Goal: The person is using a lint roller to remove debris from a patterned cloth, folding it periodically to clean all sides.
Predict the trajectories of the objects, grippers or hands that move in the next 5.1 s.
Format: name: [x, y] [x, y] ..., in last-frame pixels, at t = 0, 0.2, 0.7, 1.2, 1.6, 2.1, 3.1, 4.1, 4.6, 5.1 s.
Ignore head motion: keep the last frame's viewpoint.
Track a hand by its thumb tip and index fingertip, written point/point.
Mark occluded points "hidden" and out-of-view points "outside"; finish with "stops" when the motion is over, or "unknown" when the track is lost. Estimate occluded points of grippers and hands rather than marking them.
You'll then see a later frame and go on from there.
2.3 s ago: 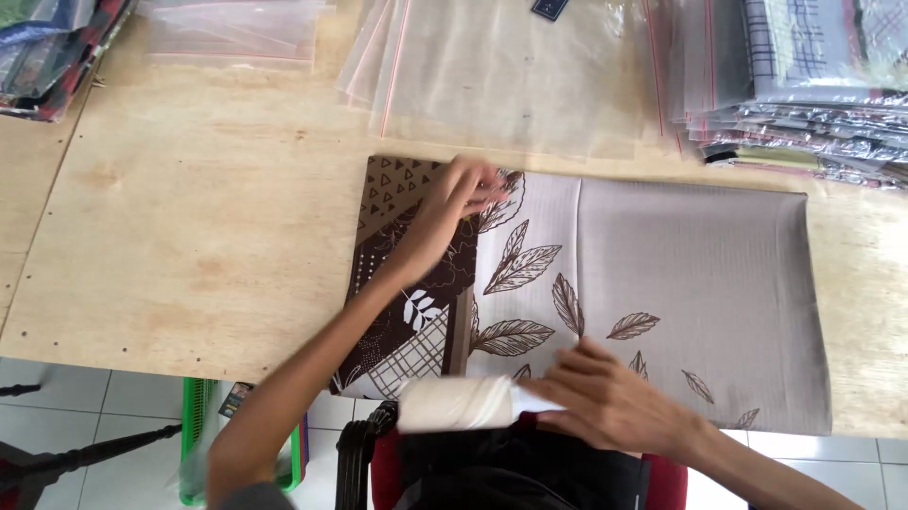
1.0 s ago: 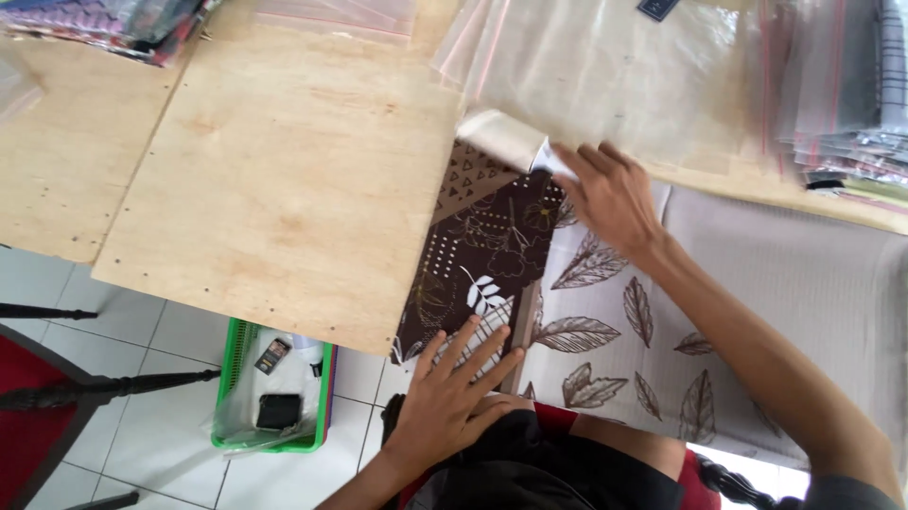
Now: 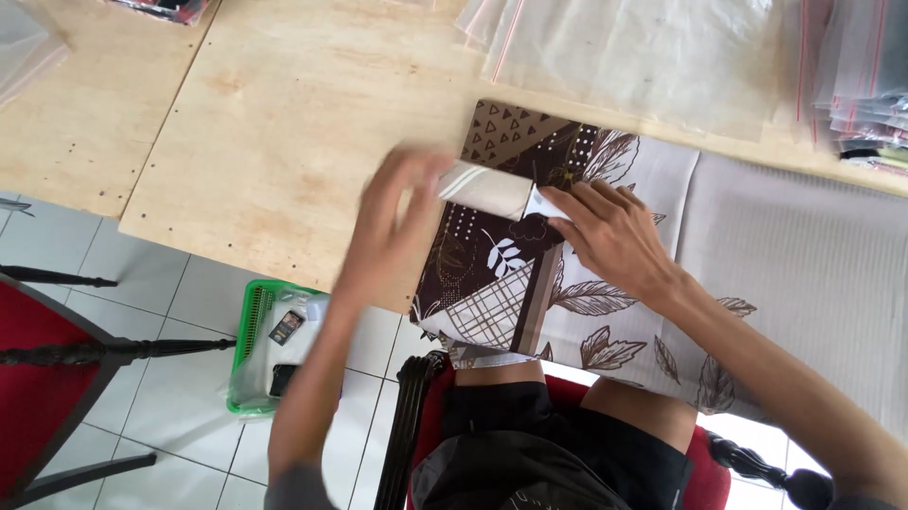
lint roller with white handle: [508, 195] [490, 242] [487, 331] [752, 402] [603, 354] [648, 374] outside outside outside outside
brown and mauve leaf-patterned cloth: [667, 269] [667, 269] [667, 269] [667, 269] [667, 269] [667, 269] [667, 269] [659, 278] [620, 340] [640, 358]
left hand: [437, 179]/[456, 159] [508, 170]/[515, 173] [469, 214]/[501, 203] [488, 287]/[497, 231] [477, 281]/[484, 228] [467, 278]/[474, 228] [483, 225]/[481, 186] [458, 94]/[452, 102] [450, 58]/[438, 60] [458, 119]/[454, 77]
right hand: [551, 217]/[546, 198] [530, 267]/[525, 253] [482, 394]/[465, 412] [728, 472]/[697, 461] [602, 423]/[577, 424] [647, 439]/[616, 442] [871, 438]/outside outside outside outside

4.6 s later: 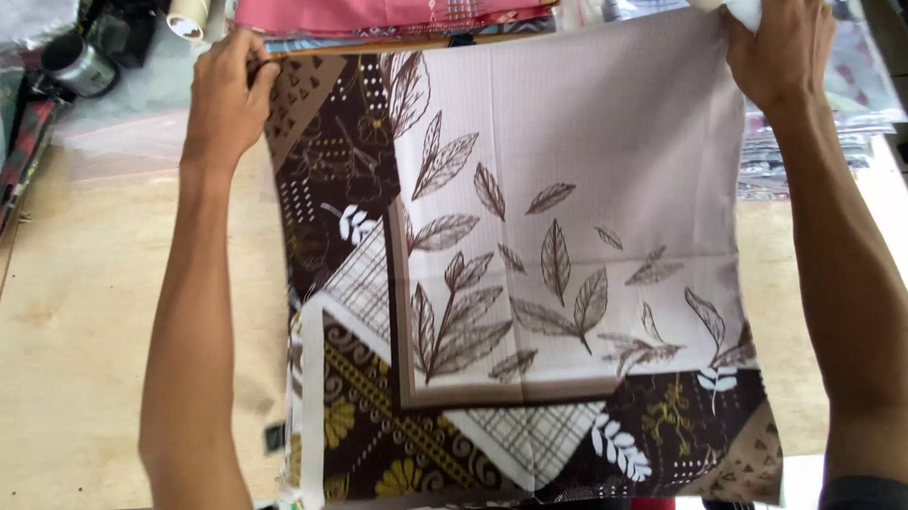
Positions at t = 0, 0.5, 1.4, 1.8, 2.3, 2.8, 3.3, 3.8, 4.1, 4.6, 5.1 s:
lint roller with white handle: [735, 7] [801, 32] [776, 351] [774, 349] [782, 348] [808, 332] [815, 322] [799, 325] [792, 331] [781, 341] [761, 311]
brown and mauve leaf-patterned cloth: [511, 269] [522, 275] [526, 322] [518, 318] [517, 308] [522, 312] [522, 311] [529, 300] [533, 294] [530, 279] [517, 287]
left hand: [274, 63]/[260, 68] [292, 116]/[266, 77] [310, 482]/[313, 440] [290, 475]/[295, 461] [290, 469]/[297, 443] [268, 438]/[275, 432] [284, 453]/[289, 446] [297, 482]/[303, 477] [291, 485]/[297, 482] [288, 485]/[295, 490] [378, 448]/[344, 394]
right hand: [735, 8]/outside [786, 39]/outside [764, 391]/[797, 419] [769, 393]/[801, 432] [772, 388]/[815, 436] [784, 371]/[807, 411] [789, 364]/[798, 385] [786, 367]/[777, 369] [775, 374]/[785, 348] [770, 380]/[782, 397] [742, 385]/[757, 366]

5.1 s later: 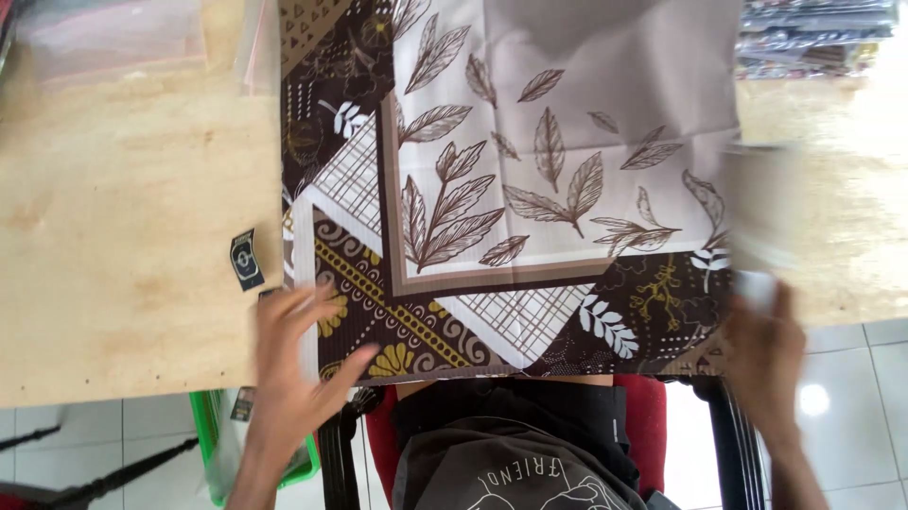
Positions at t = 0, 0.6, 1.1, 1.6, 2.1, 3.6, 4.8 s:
lint roller with white handle: [759, 234] [747, 208] [697, 206] [583, 248] [548, 288] [701, 340] [679, 387]
left hand: [377, 356]/[344, 306] [466, 211]/[452, 151] [466, 218]/[451, 154] [467, 243]/[460, 165] [477, 283]/[481, 193] [477, 303]/[483, 212] [465, 300]/[473, 209]
right hand: [743, 309]/[757, 290] [723, 259]/[739, 248] [684, 264]/[691, 247] [609, 306]/[584, 286] [568, 340]/[561, 329] [676, 391]/[697, 380] [641, 410]/[645, 396]

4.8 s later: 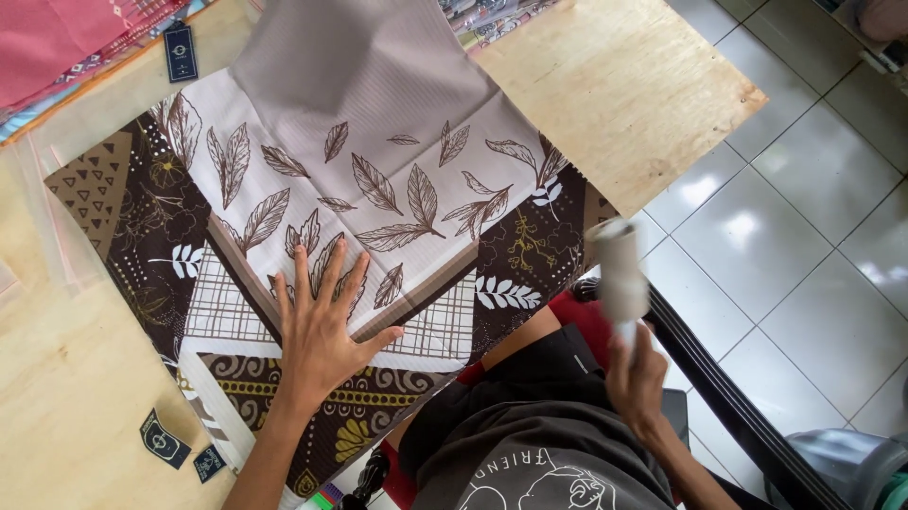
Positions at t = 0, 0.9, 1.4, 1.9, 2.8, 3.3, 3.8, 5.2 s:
lint roller with white handle: [623, 290] [639, 225] [578, 217] [347, 274] [375, 411] [382, 482] [409, 402] [414, 262]
left hand: [407, 335]/[366, 255] [407, 333]/[367, 254] [413, 322]/[376, 244] [220, 231]/[236, 204] [207, 211]/[244, 189] [199, 215]/[232, 196] [340, 389]/[314, 342] [379, 269]/[329, 216]
right hand: [607, 328]/[605, 314] [652, 280]/[653, 270] [601, 270]/[599, 254] [388, 271]/[373, 257] [400, 359]/[410, 366] [430, 472]/[417, 454] [438, 442]/[444, 453] [459, 301]/[455, 278]

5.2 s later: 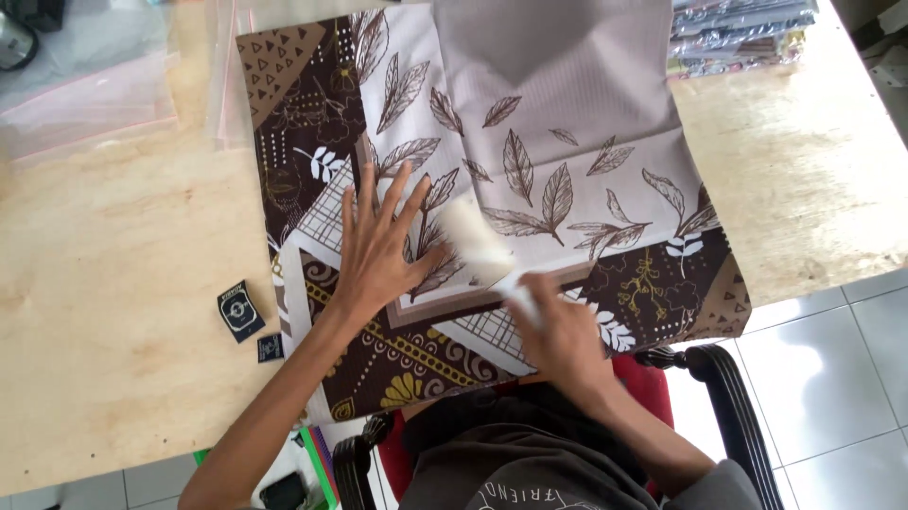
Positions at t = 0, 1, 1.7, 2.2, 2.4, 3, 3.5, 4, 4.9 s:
lint roller with white handle: [485, 255] [722, 193] [696, 222] [742, 224] [625, 198] [456, 395] [459, 416] [715, 55] [568, 3]
brown and mauve leaf-patterned cloth: [485, 191] [485, 191] [485, 191] [485, 191] [485, 191] [485, 191] [485, 191] [485, 191] [451, 237]
left hand: [453, 247]/[431, 179] [447, 256]/[424, 183] [444, 253]/[420, 182] [440, 252]/[415, 181] [434, 199]/[441, 154] [463, 146]/[480, 115] [459, 145]/[474, 114] outside [355, 164]/[372, 162]
right hand: [510, 309]/[517, 286] [721, 236]/[745, 233] [687, 274]/[711, 267] [735, 267]/[760, 263] [625, 254]/[637, 240] [505, 392]/[496, 370] [501, 405]/[492, 377] [681, 116]/[661, 120] [588, 58]/[594, 83]

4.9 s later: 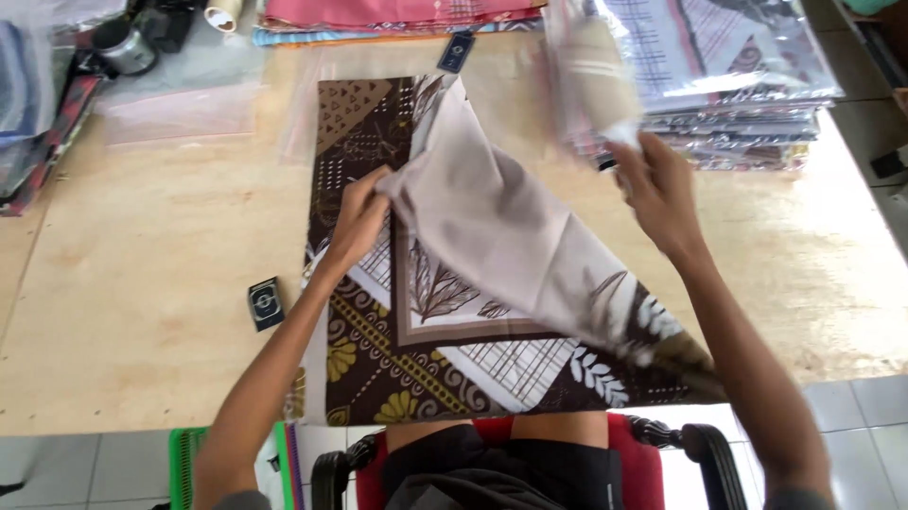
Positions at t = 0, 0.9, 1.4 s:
lint roller with white handle: [603, 96] [503, 101] [503, 101]
left hand: [392, 202]/[408, 202] [420, 227]/[400, 195] [421, 223]/[408, 186]
right hand: [616, 144]/[620, 166] [426, 232]/[424, 241] [423, 203]/[423, 220]

